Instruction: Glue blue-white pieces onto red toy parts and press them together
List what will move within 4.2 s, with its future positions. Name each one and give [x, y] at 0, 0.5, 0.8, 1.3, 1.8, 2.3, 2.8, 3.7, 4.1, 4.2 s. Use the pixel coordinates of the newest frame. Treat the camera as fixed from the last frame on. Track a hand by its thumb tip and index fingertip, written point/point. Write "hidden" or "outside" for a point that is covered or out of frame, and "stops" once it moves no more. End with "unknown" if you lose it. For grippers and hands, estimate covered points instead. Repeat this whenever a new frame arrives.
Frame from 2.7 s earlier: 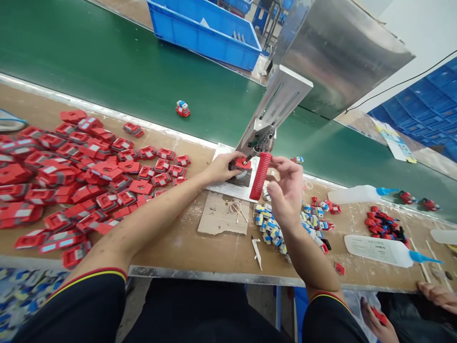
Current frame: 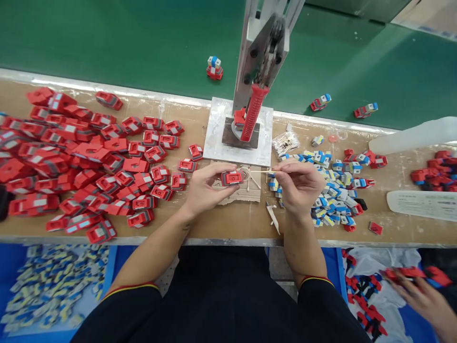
red toy part: [231, 177] [235, 186] [235, 186] [230, 180] [226, 174] [230, 180] [229, 180] [218, 165] [218, 165] [222, 169]
thin wooden glue stick: [263, 171] [247, 180] [246, 181] [259, 176] [248, 174] [243, 182] [243, 181] hidden hidden hidden
left hand: [240, 185]/[236, 170] [244, 192]/[242, 179] [243, 192]/[242, 180] [238, 185]/[236, 174] [233, 178]/[233, 169] [236, 183]/[238, 174] [235, 183]/[239, 174] [225, 172]/[222, 155] [226, 171]/[221, 153] [230, 176]/[225, 158]
right hand: [275, 170]/[277, 173] [251, 180]/[256, 182] [250, 181]/[254, 183] [265, 175]/[268, 180] [250, 174]/[250, 180] [245, 183]/[252, 187] [247, 182]/[251, 186] [296, 160]/[295, 153] [286, 157]/[282, 154] [300, 151]/[298, 146]

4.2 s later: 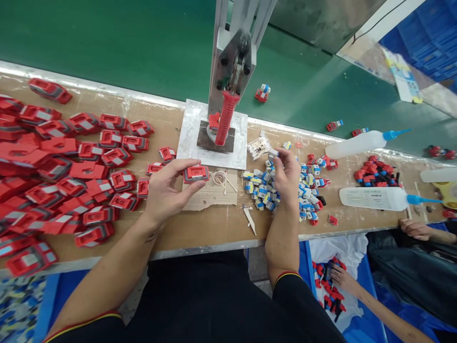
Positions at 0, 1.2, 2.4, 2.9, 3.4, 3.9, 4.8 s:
assembled red and blue-white toy: [214, 121] [214, 121] [214, 121] [214, 121] [214, 121] [214, 121] [227, 159]
red toy part: [196, 173] [204, 194] [205, 182] [206, 199] [206, 190] [206, 138] [210, 181]
blue-white toy piece: [273, 152] [219, 195] [213, 193] [209, 215] [208, 206] [208, 151] [193, 194]
left hand: [204, 180]/[199, 163] [210, 202]/[220, 183] [219, 217]/[210, 173] [218, 231]/[217, 193] [217, 219]/[210, 183] [207, 162]/[214, 144] [185, 231]/[215, 183]
right hand: [270, 156]/[269, 151] [221, 203]/[212, 207] [213, 196]/[216, 190] [214, 227]/[204, 186] [216, 215]/[209, 177] [224, 168]/[207, 153] [219, 193]/[230, 171]

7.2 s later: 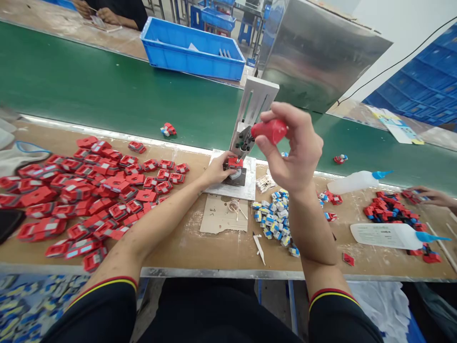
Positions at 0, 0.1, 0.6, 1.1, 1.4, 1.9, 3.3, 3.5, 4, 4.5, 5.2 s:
red press lever handle: [270, 131] [265, 144] [250, 168] [246, 171] [253, 167] [250, 170] [246, 171] [246, 170] [240, 169] [240, 164] [240, 164]
left hand: [235, 171]/[235, 159] [235, 172]/[236, 159] [235, 172]/[238, 160] [235, 172]/[239, 160] [235, 173]/[238, 160] [235, 172]/[238, 160] [235, 173]/[238, 160] [235, 172]/[238, 160] [235, 173]/[238, 161] [233, 171]/[237, 158] [188, 175]/[192, 164]
right hand: [257, 136]/[259, 107] [254, 151]/[252, 129] [237, 183]/[250, 167] [247, 194]/[253, 170] [248, 179]/[252, 157] [245, 179]/[251, 159] [242, 182]/[252, 162] [239, 182]/[252, 161] [230, 181]/[232, 177] [246, 177]/[250, 166] [243, 213]/[242, 208]

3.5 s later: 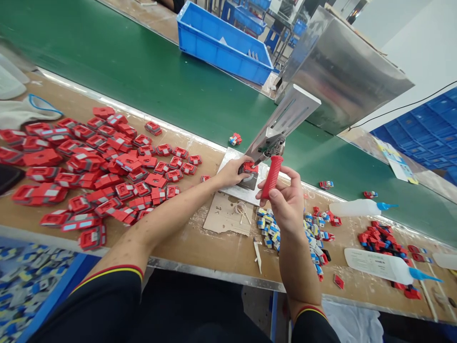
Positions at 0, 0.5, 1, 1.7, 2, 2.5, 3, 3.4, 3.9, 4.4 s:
red press lever handle: [271, 177] [261, 175] [260, 170] stops
red toy part: [205, 179] [205, 179] [205, 179] [205, 179] [204, 183] [217, 170] [228, 188] [234, 203] [238, 211] [237, 211]
thin wooden glue stick: hidden hidden hidden hidden hidden hidden [240, 205] [262, 208] [252, 210] [254, 209]
left hand: [247, 176]/[254, 164] [247, 176]/[253, 165] [246, 174]/[253, 162] [203, 169]/[209, 158] [199, 181]/[209, 184] [217, 177]/[216, 163] [233, 198]/[228, 182] [238, 211]/[237, 199] [242, 218]/[242, 207] [241, 218]/[242, 206]
right hand: [265, 189]/[275, 170] [249, 185]/[248, 181] [264, 183]/[267, 173] [251, 218]/[250, 213] [243, 218]/[238, 216] [241, 214]/[237, 214] [242, 207]/[240, 211] [270, 210]/[273, 214] [259, 211]/[259, 213] [258, 209]/[261, 212]

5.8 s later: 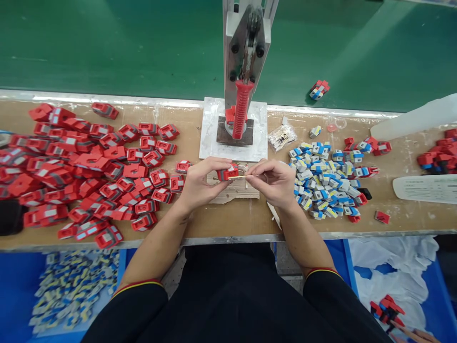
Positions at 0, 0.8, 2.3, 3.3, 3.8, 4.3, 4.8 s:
red toy part: [227, 172] [224, 172] [221, 171] [219, 161] [219, 161] [224, 162] [223, 174]
blue-white toy piece: hidden hidden hidden [290, 145] [237, 170] [226, 176] [230, 189]
thin wooden glue stick: [239, 176] [250, 171] [250, 170] hidden hidden hidden hidden
left hand: [236, 180]/[234, 170] [231, 177]/[230, 167] [229, 177]/[227, 166] [226, 173]/[222, 156] [226, 180]/[223, 151] [233, 181]/[232, 161] [231, 198]/[221, 159]
right hand: [245, 177]/[249, 179] [257, 170]/[264, 176] [254, 170]/[254, 175] [287, 153]/[277, 134] [242, 171]/[233, 162] [228, 180]/[224, 167] [230, 204]/[241, 158]

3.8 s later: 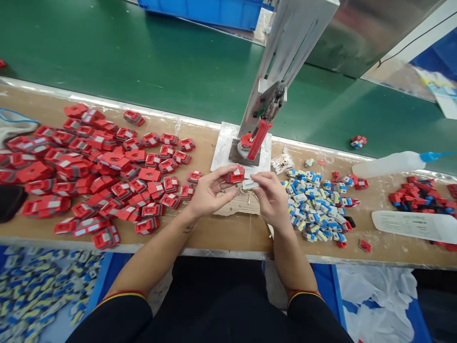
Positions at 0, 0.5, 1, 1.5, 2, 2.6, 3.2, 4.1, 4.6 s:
red press lever handle: [258, 140] [258, 140] [258, 140] [258, 140] [258, 140] [268, 144] outside stops
red toy part: [246, 141] [246, 141] [246, 141] [246, 141] [246, 141] [246, 141] [254, 142] [287, 127] [290, 131]
red toy part: [235, 175] [237, 177] [240, 186] [243, 196] [222, 190] [237, 150] [234, 151] [242, 137] [248, 141]
blue-white toy piece: [249, 185] [243, 189] [245, 200] [246, 210] [233, 195] hidden hidden hidden hidden
left hand: [238, 192]/[239, 168] [243, 194]/[245, 177] [243, 208]/[243, 174] [243, 220]/[244, 188] [245, 210]/[233, 187] [227, 160]/[244, 153] [225, 159]/[244, 154] [243, 147]/[243, 133] [249, 150]/[249, 137]
right hand: [253, 187]/[247, 178] [240, 193]/[247, 180] [243, 214]/[261, 176] [246, 223]/[246, 187] [230, 201]/[242, 174] [265, 185]/[254, 164] [261, 147]/[265, 133] [282, 128]/[281, 124] outside

